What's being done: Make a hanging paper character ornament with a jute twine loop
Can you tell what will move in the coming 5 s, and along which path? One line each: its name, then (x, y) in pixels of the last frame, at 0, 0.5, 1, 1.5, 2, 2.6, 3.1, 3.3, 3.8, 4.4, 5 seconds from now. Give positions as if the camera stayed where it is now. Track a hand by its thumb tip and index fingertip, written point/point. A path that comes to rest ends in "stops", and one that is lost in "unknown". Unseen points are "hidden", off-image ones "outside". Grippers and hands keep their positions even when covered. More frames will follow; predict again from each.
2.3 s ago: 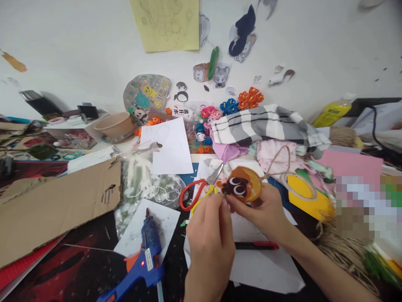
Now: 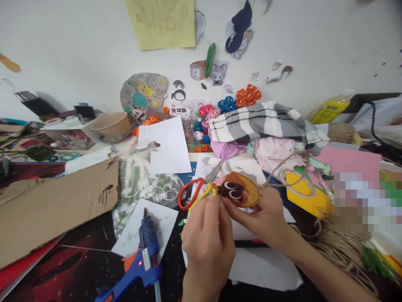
right hand: (224, 197)/(232, 210) (224, 199)/(220, 195) (223, 200)/(220, 200) (224, 198)/(226, 203) (225, 200)/(227, 202) (224, 198)/(226, 202) (224, 199)/(226, 203) (224, 199)/(226, 203) (224, 199)/(224, 201) (223, 200)/(225, 203) (224, 201)/(222, 201)

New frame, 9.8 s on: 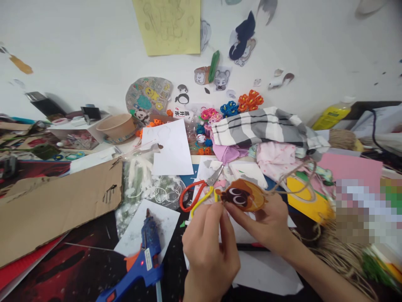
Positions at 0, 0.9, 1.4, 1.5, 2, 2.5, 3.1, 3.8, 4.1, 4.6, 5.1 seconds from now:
left hand: (220, 213)/(229, 210) (219, 215)/(229, 214) (216, 214)/(226, 211) (215, 215)/(225, 213) (217, 215)/(227, 214) stops
right hand: (228, 204)/(226, 202) (226, 207)/(221, 204) (225, 208)/(220, 204) (226, 205)/(221, 201) (227, 204)/(223, 202) (225, 207)/(219, 202) (226, 204)/(220, 197) (226, 208)/(221, 206) (227, 204)/(222, 200) stops

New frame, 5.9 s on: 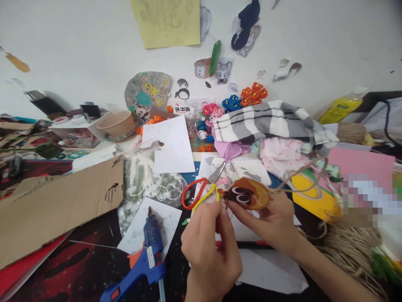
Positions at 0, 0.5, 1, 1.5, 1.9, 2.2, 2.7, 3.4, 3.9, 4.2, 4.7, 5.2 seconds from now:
brown paper character ornament with jute loop: (247, 195) (248, 196) (247, 197) (249, 197) (250, 197) (251, 197) (250, 200) (250, 199) (247, 201) (246, 201) (243, 203) (245, 209)
right hand: (229, 202)/(226, 197) (230, 202)/(226, 200) (230, 203)/(223, 196) (230, 204)/(230, 206) (231, 204)/(229, 204) (231, 205)/(228, 203) (232, 207)/(228, 207) (231, 205)/(228, 201) (232, 206)/(229, 207) (231, 205)/(228, 210) (229, 207)/(220, 206) (229, 211)/(218, 207)

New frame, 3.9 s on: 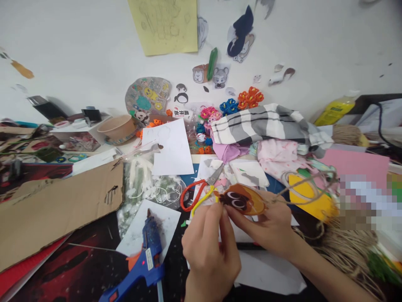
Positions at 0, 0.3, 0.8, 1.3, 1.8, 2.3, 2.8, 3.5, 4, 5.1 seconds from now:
brown paper character ornament with jute loop: (243, 200) (243, 201) (240, 203) (241, 209) (242, 195) (244, 197) (245, 198) (245, 198) (241, 203) (242, 200)
right hand: (229, 206)/(226, 207) (228, 205)/(225, 210) (226, 207)/(217, 206) (226, 211)/(215, 207) (227, 203)/(224, 203) (230, 205)/(226, 203) (229, 206)/(228, 206) (229, 205)/(225, 204) (228, 208)/(222, 208) (228, 206)/(223, 201)

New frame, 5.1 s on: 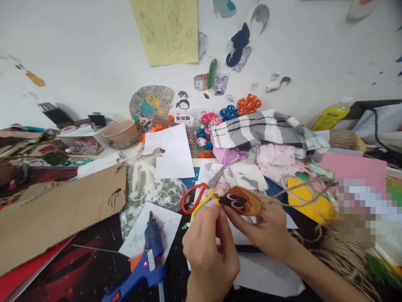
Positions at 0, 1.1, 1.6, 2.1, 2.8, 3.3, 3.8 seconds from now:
brown paper character ornament with jute loop: (241, 201) (237, 189) (236, 191) (237, 197) (238, 202) (243, 198) (243, 200)
left hand: (218, 217)/(228, 215) (222, 207)/(228, 206) (223, 208)/(229, 209) (223, 208)/(230, 212) (222, 211)/(228, 206) (223, 214)/(229, 212) (223, 213)/(230, 212)
right hand: (228, 207)/(222, 203) (226, 199)/(230, 208) (225, 200)/(229, 208) (228, 203)/(222, 194) (228, 209)/(220, 203) (229, 205)/(224, 202) (229, 206)/(224, 200)

